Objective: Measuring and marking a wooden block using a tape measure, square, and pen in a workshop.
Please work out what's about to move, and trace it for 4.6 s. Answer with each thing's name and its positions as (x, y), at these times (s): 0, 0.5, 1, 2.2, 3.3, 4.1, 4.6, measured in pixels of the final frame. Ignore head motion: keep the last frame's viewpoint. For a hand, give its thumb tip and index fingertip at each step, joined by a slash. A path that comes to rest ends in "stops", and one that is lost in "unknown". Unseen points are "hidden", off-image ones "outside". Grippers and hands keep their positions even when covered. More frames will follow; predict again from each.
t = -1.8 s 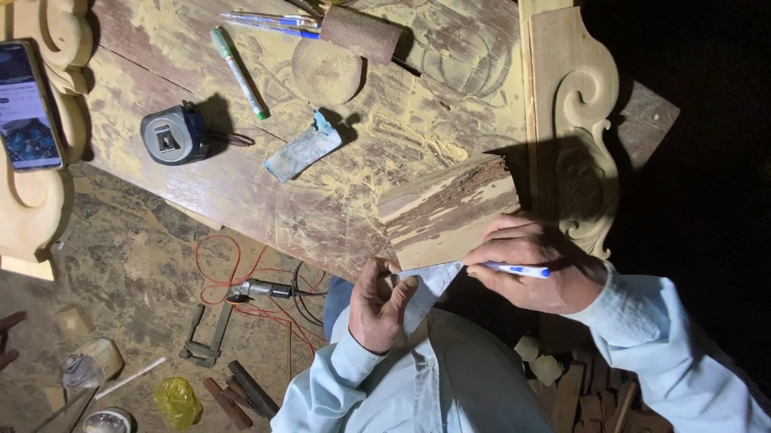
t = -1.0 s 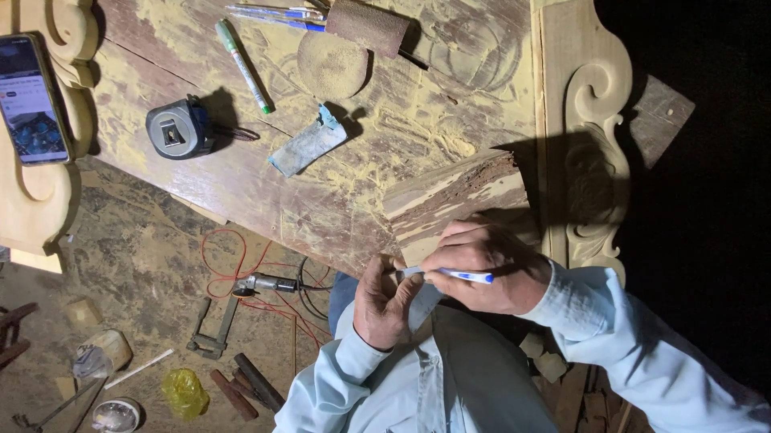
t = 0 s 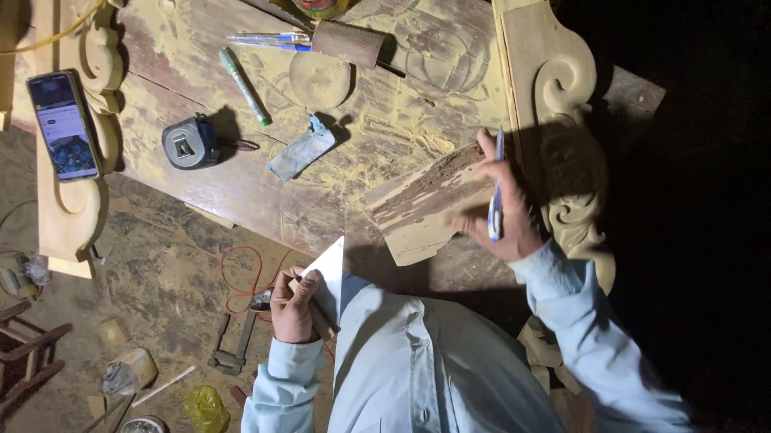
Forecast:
wooden block with bark streak: (434, 204) (425, 198) (396, 186) (400, 179) stops
triangular metal try square: (323, 280) (323, 281) (359, 263) (375, 245) (333, 213) stops
blue and white ballpoint pen: (496, 189) (486, 174) (430, 129) (468, 236) (503, 216) (514, 207) (552, 222)
grey-blue tape measure: (189, 143) (189, 143) (189, 143) (189, 143) (196, 130) (256, 206) (253, 198)
left hand: (311, 270)/(304, 275) (307, 269)/(300, 273) (352, 249)/(342, 242) (379, 236)/(358, 215) (228, 151)/(190, 106) (276, 213)/(289, 198) (281, 198)/(280, 198)
right hand: (441, 210)/(472, 178) (438, 169)/(453, 159) (390, 127)/(392, 116) (431, 240)/(452, 232) (452, 227)/(478, 219) (480, 207)/(507, 210) (526, 205)/(517, 181)

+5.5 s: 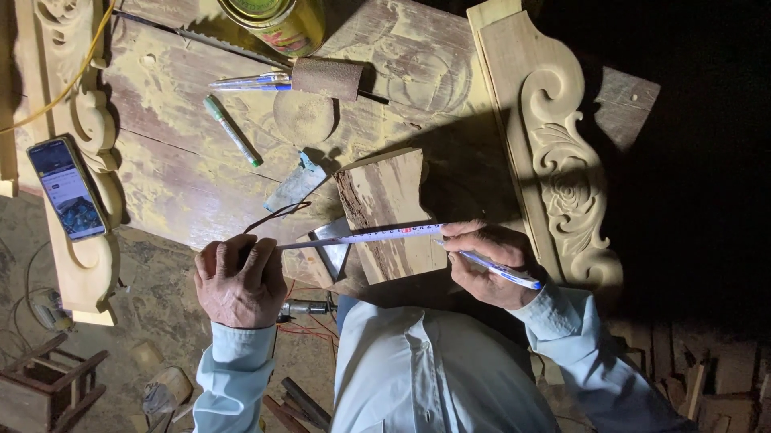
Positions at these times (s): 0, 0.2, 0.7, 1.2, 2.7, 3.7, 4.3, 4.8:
blue and white ballpoint pen: (492, 266) (490, 266) (475, 267) (473, 267) (487, 273) (487, 297) stops
grey-blue tape measure: (245, 256) (244, 257) (242, 257) (241, 256) (241, 257) (249, 279) stops
left hand: (273, 245)/(274, 248) (273, 245)/(273, 249) (273, 245)/(273, 249) (272, 245)/(274, 248) (271, 248)/(273, 253) (281, 267)/(280, 272) stops
right hand: (449, 255)/(448, 252) (449, 251)/(449, 250) (439, 250)/(437, 246) (437, 250)/(436, 245) (448, 265)/(447, 266) (447, 282)/(448, 283) stops

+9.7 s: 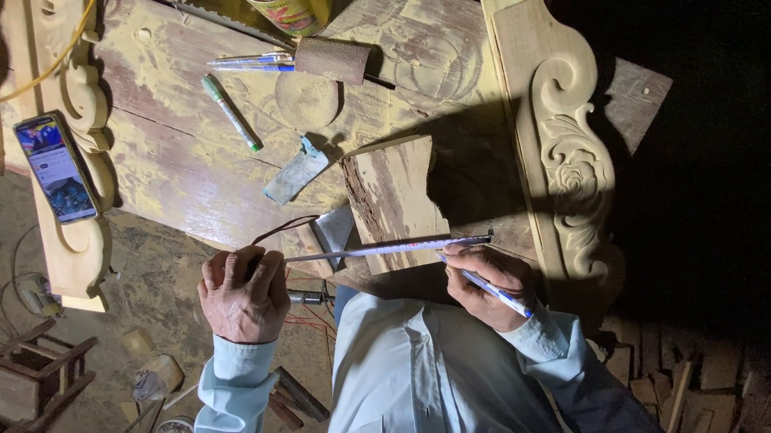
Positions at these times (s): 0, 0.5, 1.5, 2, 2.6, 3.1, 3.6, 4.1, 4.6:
wooden block with bark streak: (395, 203) (395, 203) (395, 203) (395, 203) (422, 214) (454, 230) stops
triangular metal try square: (331, 235) (331, 235) (331, 235) (331, 235) (331, 235) (322, 240) (424, 300) (427, 298) (426, 293)
blue and white ballpoint pen: (485, 285) (482, 284) (478, 286) (512, 234) (497, 188) (544, 263) (508, 290) (505, 290) (503, 287)
grey-blue tape measure: (249, 267) (249, 267) (248, 269) (211, 229) (219, 200) stops
left hand: (281, 258)/(280, 263) (279, 258)/(280, 263) (278, 259)/(279, 264) (222, 218)/(200, 202) (259, 212)/(227, 190) (310, 240)/(290, 219) (400, 298)/(386, 274) (406, 288)/(397, 274) (415, 275)/(404, 271)
right hand: (447, 263)/(448, 263) (447, 264)/(446, 262) (445, 264)/(444, 260) (469, 224)/(468, 207) (451, 188)/(472, 175) (502, 255)/(527, 253) (471, 281)/(487, 287) (459, 280)/(481, 282) (457, 276)/(481, 280)

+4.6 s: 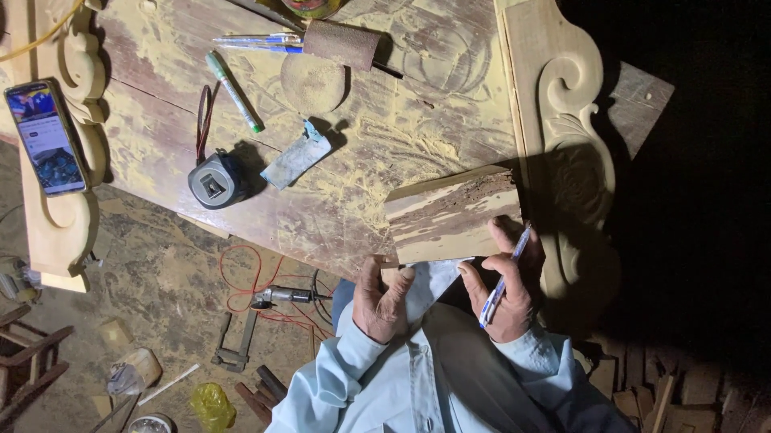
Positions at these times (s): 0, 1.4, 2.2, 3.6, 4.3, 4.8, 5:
blue and white ballpoint pen: (505, 275) (506, 273) (525, 281) (517, 269) (520, 301) (457, 283) (466, 284)
right hand: (458, 264)/(483, 268) (460, 261)/(483, 269) (494, 268)/(498, 258) (499, 264)/(487, 240) (474, 272)/(462, 257) (427, 272)/(423, 268) (434, 272)/(425, 272)

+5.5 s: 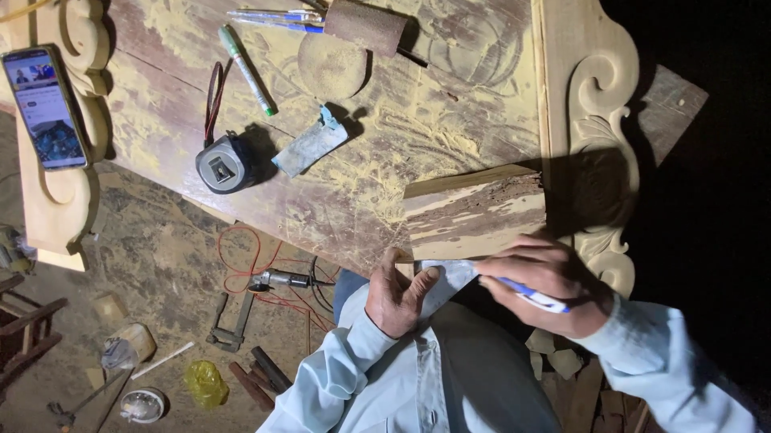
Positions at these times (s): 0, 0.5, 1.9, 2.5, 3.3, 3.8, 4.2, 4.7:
wooden block with bark streak: (473, 214) (473, 214) (473, 214) (457, 229) (421, 204) (411, 205) stops
triangular metal try square: (441, 280) (444, 280) (438, 282) (339, 286) (335, 294) (334, 273) (329, 253) (298, 230)
blue and white ballpoint pen: (524, 291) (562, 288) (601, 289) (513, 191) (448, 143) (501, 346) (485, 333) (536, 307)
left hand: (437, 271)/(416, 264) (437, 271)/(416, 264) (424, 271)/(407, 265) (326, 282)/(326, 284) (323, 291)/(316, 299) (323, 264)/(320, 260) (313, 241)/(314, 230) (286, 229)/(284, 222)
right hand: (481, 276)/(471, 277) (517, 274)/(505, 272) (536, 272)/(524, 254) (471, 202)/(482, 181) (422, 141)/(432, 137) (495, 318)/(477, 302) (462, 312)/(476, 284) (532, 280)/(546, 270)

